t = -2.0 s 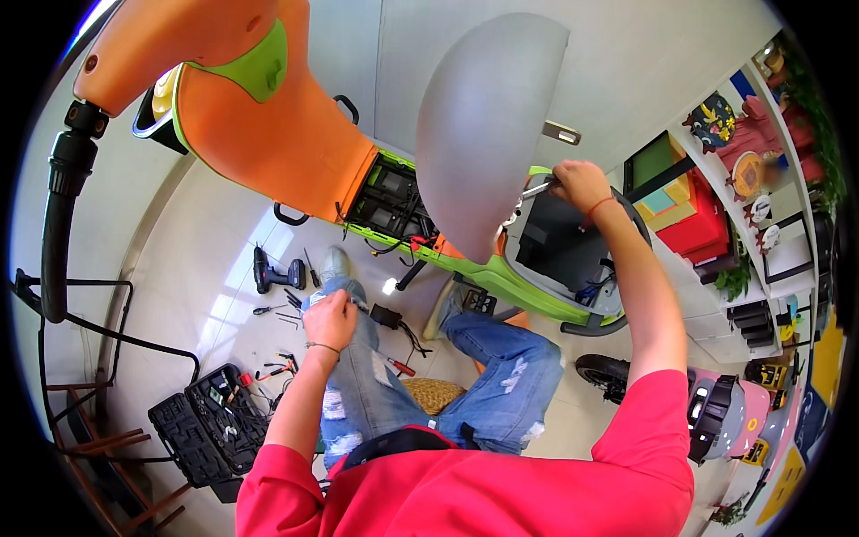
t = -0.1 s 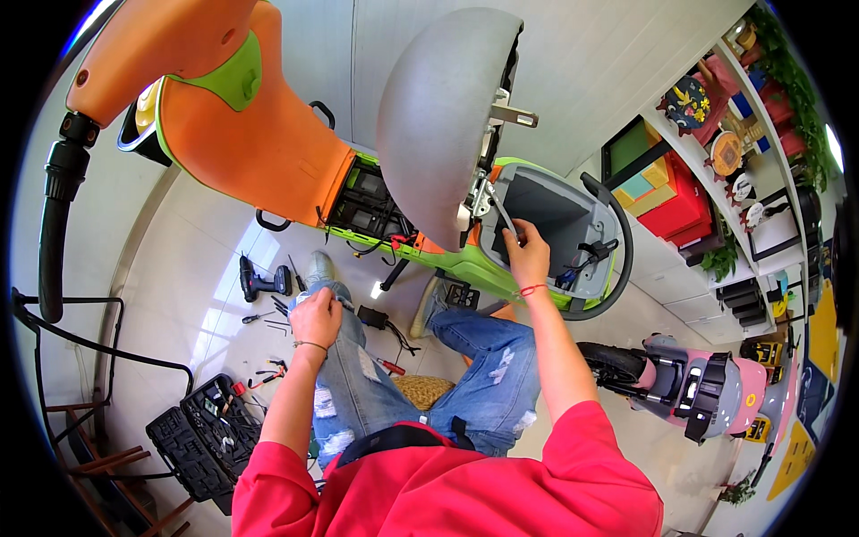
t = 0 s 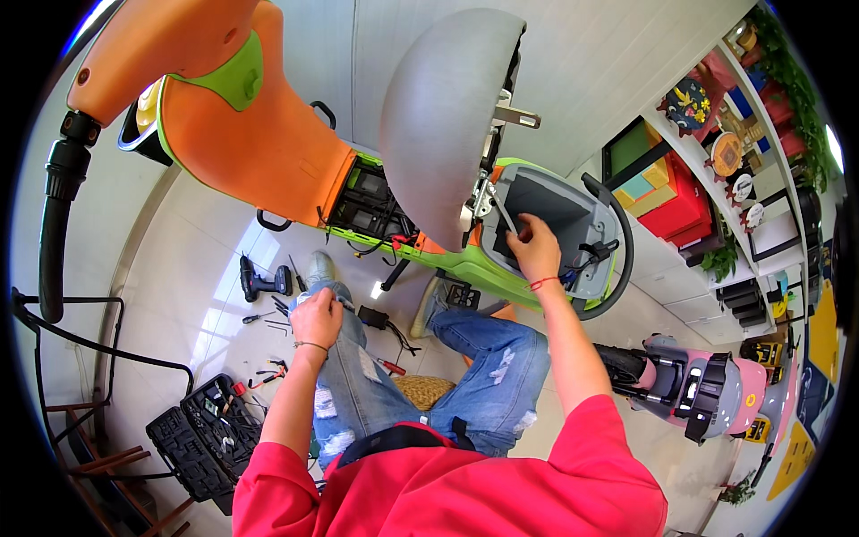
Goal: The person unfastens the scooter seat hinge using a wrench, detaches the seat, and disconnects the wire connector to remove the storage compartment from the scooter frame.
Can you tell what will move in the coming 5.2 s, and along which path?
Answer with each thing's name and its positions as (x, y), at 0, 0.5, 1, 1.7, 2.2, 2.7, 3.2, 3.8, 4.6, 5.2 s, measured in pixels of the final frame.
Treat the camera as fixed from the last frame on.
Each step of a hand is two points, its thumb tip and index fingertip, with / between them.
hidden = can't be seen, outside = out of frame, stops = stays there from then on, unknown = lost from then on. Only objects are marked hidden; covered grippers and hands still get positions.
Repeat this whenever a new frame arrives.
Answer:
silver wrench: (505, 215) (509, 207) (524, 179) (516, 181) (520, 199) (501, 207) (505, 207) (517, 206) (517, 179) (512, 207)
right hand: (511, 235)/(523, 216) (527, 229)/(538, 164) (542, 186)/(550, 171) (536, 180)/(535, 172) (532, 206)/(536, 200) (512, 225)/(503, 233) (515, 226)/(510, 231) (531, 220)/(542, 162) (531, 176)/(527, 165) (522, 219)/(520, 224)

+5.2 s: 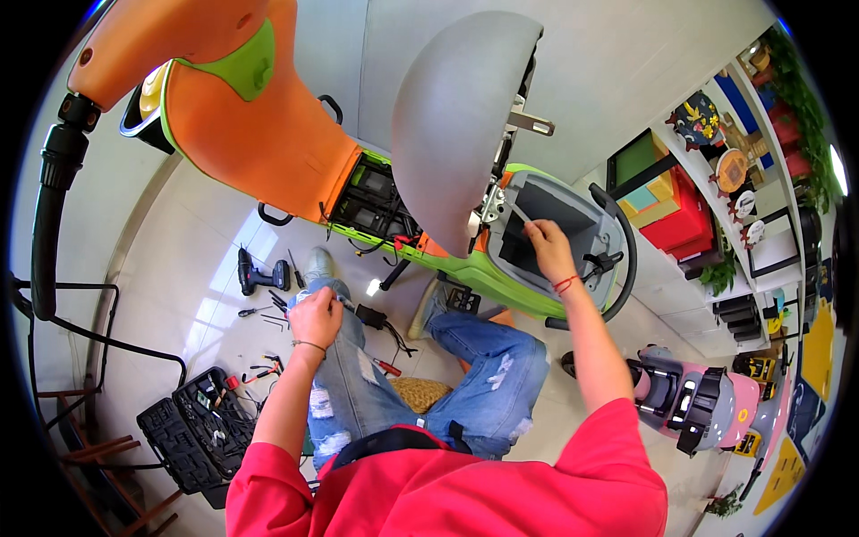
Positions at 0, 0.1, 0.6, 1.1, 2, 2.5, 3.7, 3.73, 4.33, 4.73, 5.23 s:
silver wrench: (518, 213) (510, 215) (503, 215) (505, 212) (515, 217) (534, 181) (504, 208) (504, 209) (510, 206) (516, 189) (518, 168)
right hand: (527, 226)/(524, 231) (520, 232)/(513, 240) (508, 228)/(499, 237) (510, 228)/(506, 242) (529, 232)/(553, 178) (544, 193)/(552, 175) (513, 221)/(507, 234) (513, 220)/(507, 234) (516, 219)/(521, 218) (528, 192)/(538, 175) (530, 183)/(536, 176)

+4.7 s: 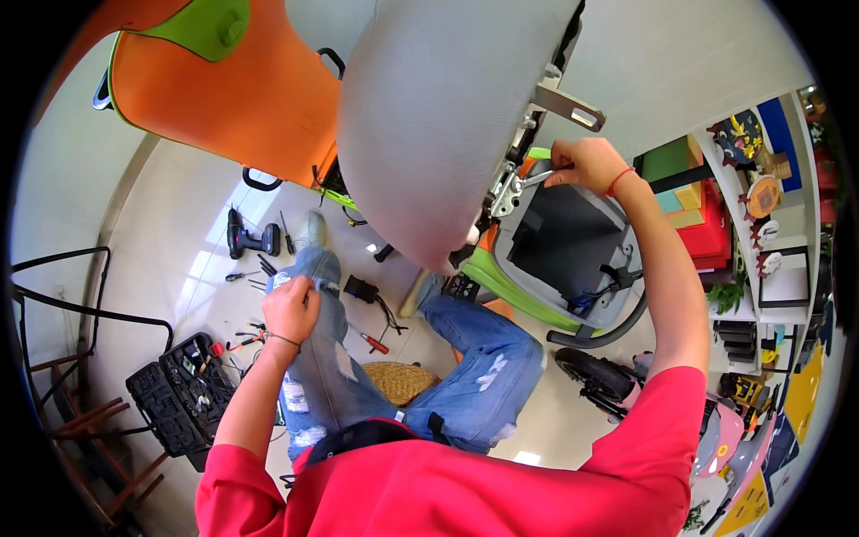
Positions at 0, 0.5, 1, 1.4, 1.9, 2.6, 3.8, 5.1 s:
silver wrench: (537, 179) (543, 155) (514, 202) (508, 202) (514, 225) (534, 213) (548, 209) (530, 218)
left hand: (310, 289)/(309, 291) (314, 290)/(311, 289) (427, 309)/(433, 300) (508, 254)/(509, 252) (508, 236)/(522, 208) (533, 248)/(536, 242) (547, 255)/(530, 249) (546, 251)/(533, 254)
right hand: (551, 185)/(565, 166) (554, 176)/(562, 168) (516, 224)/(514, 218) (506, 222)/(496, 230) (512, 232)/(511, 232) (574, 223)/(559, 222) (581, 212)/(565, 209) (551, 240)/(540, 245)

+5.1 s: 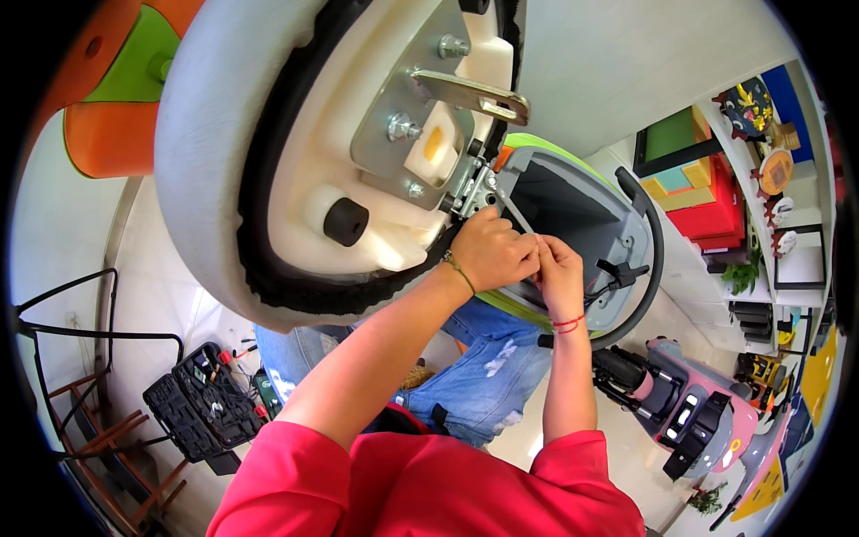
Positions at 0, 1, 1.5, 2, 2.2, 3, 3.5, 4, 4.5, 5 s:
silver wrench: (514, 212) (540, 170) (526, 204) (519, 208) (516, 206) (508, 210) (525, 159) (532, 149) (524, 213) (522, 208)
right hand: (538, 236)/(527, 241) (584, 162)/(572, 171) (559, 229)/(544, 220) (547, 230)/(534, 228) (545, 231)/(533, 230) (534, 240)/(519, 245) (546, 124)/(548, 143) (578, 139)/(570, 150) (561, 223)/(546, 221) (555, 225)/(542, 226)

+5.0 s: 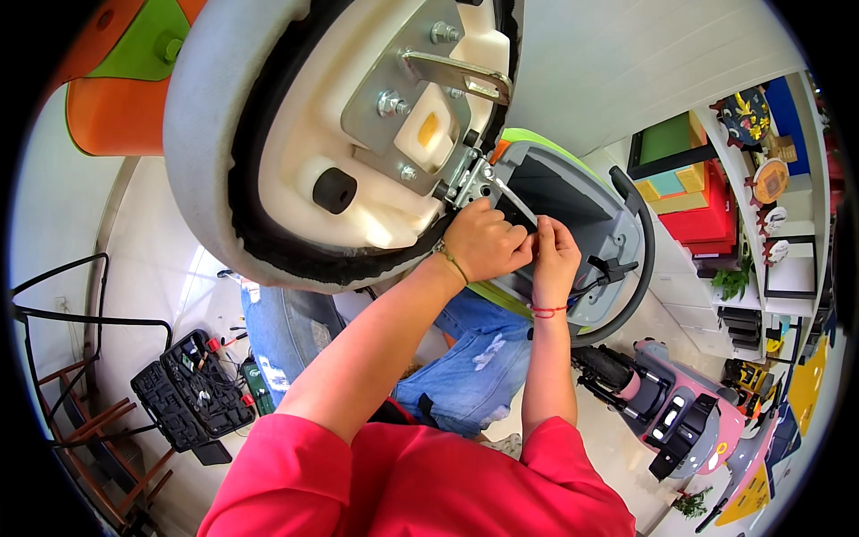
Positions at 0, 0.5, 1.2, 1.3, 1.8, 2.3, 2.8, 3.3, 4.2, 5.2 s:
silver wrench: (515, 201) (500, 202) (504, 141) (511, 142) (515, 206) (516, 206) (512, 204) (518, 198) (536, 177) (510, 140)
right hand: (547, 219)/(534, 220) (524, 232)/(511, 242) (514, 98)/(520, 101) (525, 98)/(527, 104) (546, 225)/(535, 216) (544, 228)/(534, 219) (538, 232)/(527, 230) (552, 213)/(544, 215) (580, 178)/(567, 180) (519, 101)/(520, 108)

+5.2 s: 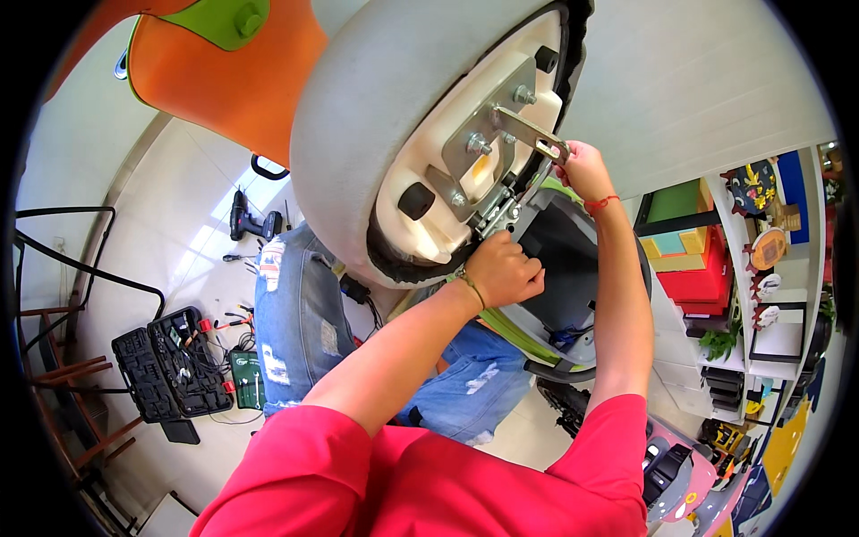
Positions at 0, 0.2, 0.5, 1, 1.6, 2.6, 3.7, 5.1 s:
silver wrench: (536, 184) (544, 186) (553, 194) (536, 239) (529, 239) (539, 179) (535, 240) (531, 187)
right hand: (550, 149)/(549, 155) (564, 158)/(560, 160) (591, 199)/(579, 195) (562, 265)/(551, 254) (549, 266)/(539, 266) (565, 147)/(563, 150) (562, 260)/(552, 256) (549, 140)/(549, 149)

